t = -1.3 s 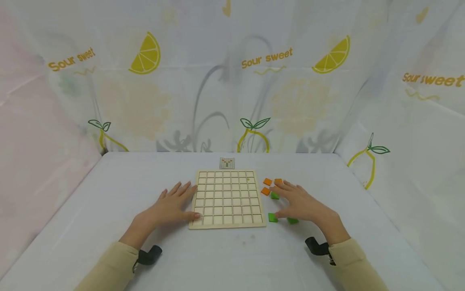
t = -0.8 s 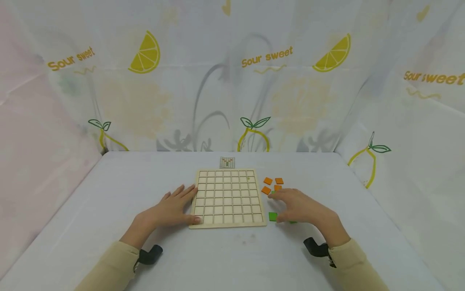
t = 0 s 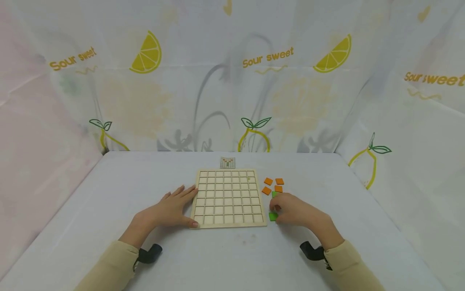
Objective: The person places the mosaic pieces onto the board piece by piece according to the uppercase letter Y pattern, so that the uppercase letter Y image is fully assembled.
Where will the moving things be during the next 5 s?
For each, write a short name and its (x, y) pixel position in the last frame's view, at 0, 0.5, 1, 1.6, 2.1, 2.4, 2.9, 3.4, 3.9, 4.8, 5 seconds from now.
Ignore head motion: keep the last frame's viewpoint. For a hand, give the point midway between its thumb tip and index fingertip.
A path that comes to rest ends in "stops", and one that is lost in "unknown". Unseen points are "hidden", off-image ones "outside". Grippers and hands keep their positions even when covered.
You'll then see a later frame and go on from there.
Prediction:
green square mosaic tile: (273, 217) (271, 215) (272, 214) (272, 211) (269, 202) (265, 200) (259, 198) (251, 197) (241, 200) (230, 208) (230, 209)
right hand: (271, 218) (268, 217) (268, 218) (268, 215) (266, 205) (261, 203) (255, 200) (247, 200) (236, 203) (225, 212) (224, 213)

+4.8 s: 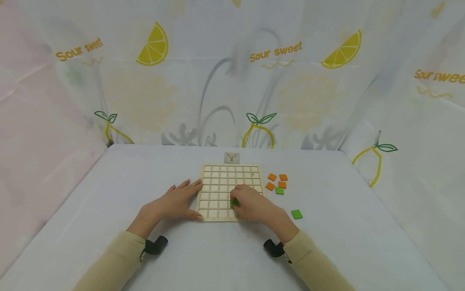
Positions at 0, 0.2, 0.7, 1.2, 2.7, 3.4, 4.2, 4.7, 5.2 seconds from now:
right hand: (230, 207) (229, 208) (228, 208) (229, 208) (261, 193) (274, 191) (275, 192) stops

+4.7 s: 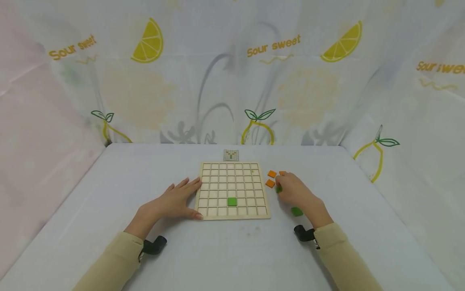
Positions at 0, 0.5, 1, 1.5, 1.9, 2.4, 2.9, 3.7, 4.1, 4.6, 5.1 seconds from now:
green square mosaic tile: (280, 188) (280, 188) (276, 185) (267, 187) (260, 188) (251, 189) (238, 190) (232, 193) stops
right hand: (276, 193) (276, 192) (272, 189) (264, 189) (257, 190) (248, 192) (235, 193) (229, 195) stops

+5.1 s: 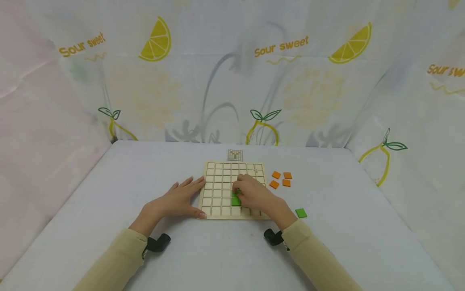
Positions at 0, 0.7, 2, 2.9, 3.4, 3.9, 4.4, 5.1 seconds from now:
right hand: (233, 195) (241, 192) (263, 197) (278, 203) (283, 206) (289, 209) (294, 211) (295, 212)

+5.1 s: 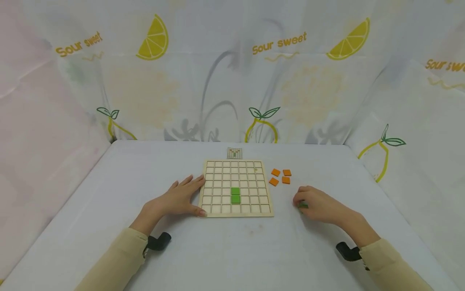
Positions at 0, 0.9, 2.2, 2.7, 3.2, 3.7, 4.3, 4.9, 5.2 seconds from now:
green square mosaic tile: (303, 206) (303, 207) (293, 199) (285, 196) (275, 194) (266, 191) (257, 189) (248, 185) (246, 185)
right hand: (295, 209) (303, 211) (292, 202) (284, 200) (274, 198) (265, 194) (255, 191) (246, 188) (244, 187)

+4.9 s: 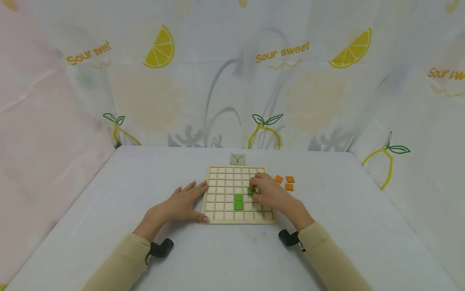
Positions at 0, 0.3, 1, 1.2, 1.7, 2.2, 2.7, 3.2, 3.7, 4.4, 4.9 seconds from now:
green square mosaic tile: (251, 191) (249, 191) (244, 191) (242, 191) stops
right hand: (249, 193) (247, 193) (242, 192) (240, 192) (236, 191) (234, 191) (236, 191) (237, 192) (242, 193) (251, 190) (259, 190)

